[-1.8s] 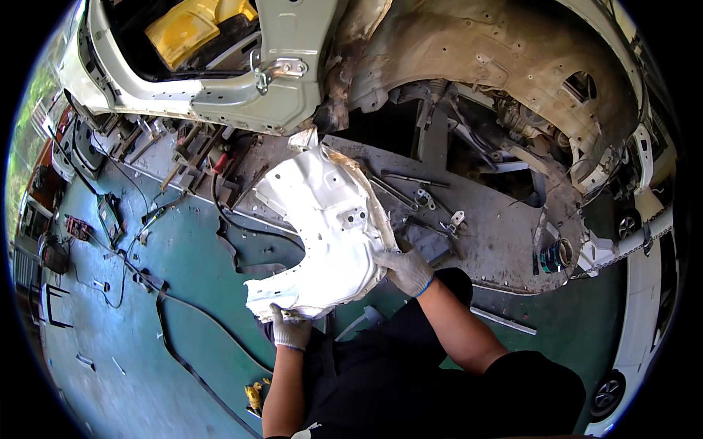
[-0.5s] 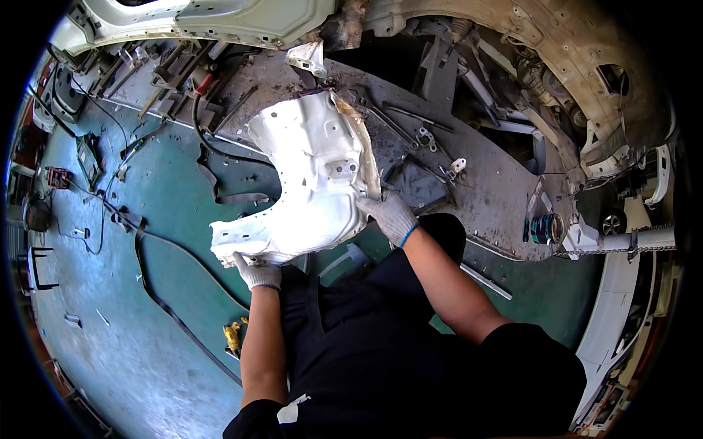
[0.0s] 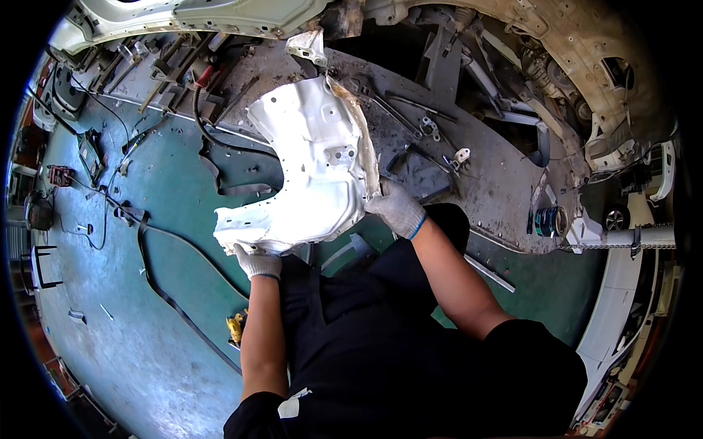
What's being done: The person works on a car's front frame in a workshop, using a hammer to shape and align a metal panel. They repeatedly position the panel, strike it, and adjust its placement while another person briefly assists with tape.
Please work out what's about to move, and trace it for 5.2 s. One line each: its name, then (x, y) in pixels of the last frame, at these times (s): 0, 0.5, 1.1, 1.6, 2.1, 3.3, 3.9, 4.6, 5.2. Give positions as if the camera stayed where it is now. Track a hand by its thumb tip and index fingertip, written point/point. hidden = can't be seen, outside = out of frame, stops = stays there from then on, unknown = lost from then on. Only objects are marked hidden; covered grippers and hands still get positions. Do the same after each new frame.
white curved metal panel: (313, 173) (312, 173) (310, 173) (310, 175) (311, 174) (311, 174) (316, 177) (303, 180) (298, 191)
right hand: (367, 204)/(357, 189) (365, 204)/(358, 186) (366, 198)/(359, 193) (368, 207)/(359, 193) (370, 205)/(363, 201) (373, 209)/(364, 201) (373, 207)/(363, 195) (364, 199)/(357, 190) (347, 203)/(346, 197)

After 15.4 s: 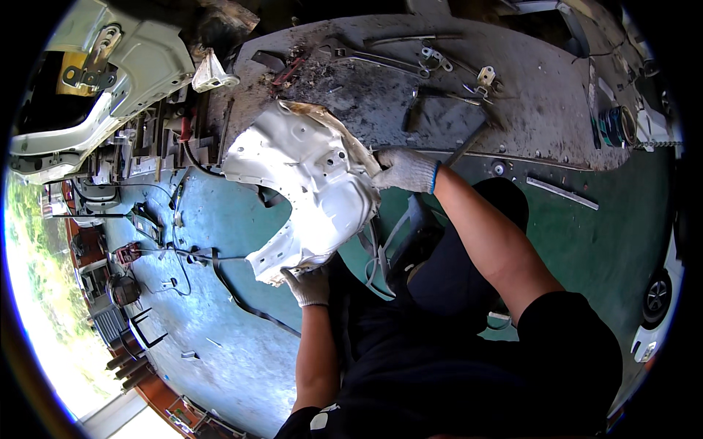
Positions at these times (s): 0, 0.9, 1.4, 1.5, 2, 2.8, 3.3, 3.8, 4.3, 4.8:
white curved metal panel: (312, 190) (314, 189) (314, 189) (313, 189) (315, 188) (322, 184) (324, 180) (322, 183) (322, 184) (352, 163)
left hand: (279, 271)/(298, 253) (280, 270)/(300, 253) (281, 271)/(300, 254) (281, 271)/(300, 253) (284, 271)/(298, 250) (299, 265)/(303, 245) (312, 262)/(305, 243) (314, 263)/(305, 244) (284, 265)/(301, 248) (305, 251)/(315, 234)
right hand: (374, 184)/(372, 176) (373, 184)/(363, 173) (372, 183)/(365, 175) (374, 184)/(365, 173) (372, 183)/(368, 174) (376, 180)/(371, 171) (375, 179)/(370, 170) (374, 178)/(375, 171) (375, 179)/(371, 170) (387, 144)/(389, 149)

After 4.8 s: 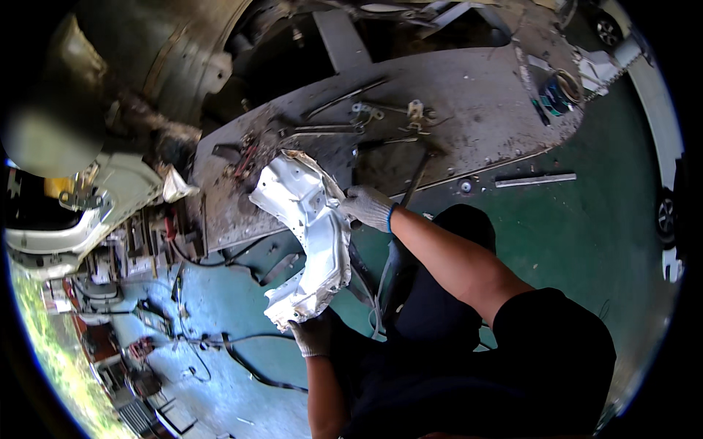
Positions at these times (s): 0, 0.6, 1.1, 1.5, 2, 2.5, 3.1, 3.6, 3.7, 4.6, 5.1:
white curved metal panel: (315, 232) (441, 91) (507, 135) stops
long-handled hammer: (418, 172) (418, 172) (418, 172) (415, 182) (417, 187) (395, 185) (174, 194) (214, 188) (217, 195) (264, 286) (263, 284)
left hand: (300, 317)/(306, 301) (334, 314)/(332, 311) (312, 301)/(317, 294) (285, 301)/(290, 295) (112, 258)/(118, 250) (90, 189)/(81, 181) (96, 207)/(89, 204) (113, 188)/(107, 187) (126, 185)/(120, 182) (99, 200)/(93, 195) (97, 201)/(91, 196)
right hand: (340, 207)/(345, 210) (468, 126)/(465, 124) (453, 129)/(448, 131) (412, 168)/(420, 162) (415, 168)/(421, 165) (398, 182)/(410, 185) (176, 204)/(179, 208) (176, 199)/(182, 200) (174, 190)/(181, 185) (277, 293)/(296, 287) (278, 292)/(294, 286)

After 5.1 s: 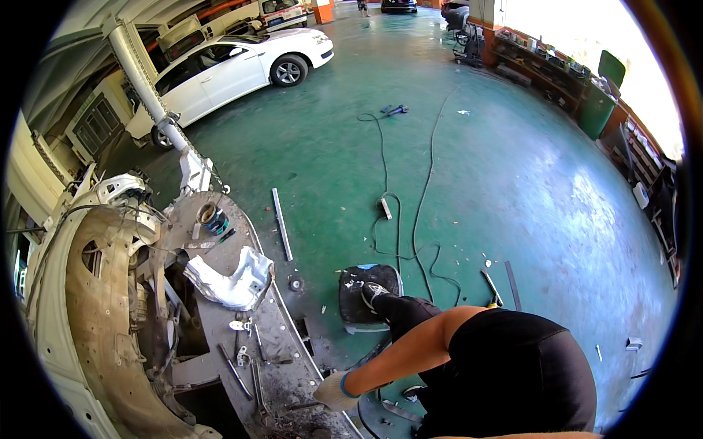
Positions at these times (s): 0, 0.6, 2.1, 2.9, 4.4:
long-handled hammer: (302, 407) (303, 411) (280, 422) (271, 414) (258, 414)
right hand: (337, 407)/(332, 399) (338, 406)/(333, 402) (292, 436)/(299, 438) (277, 425)/outside outside

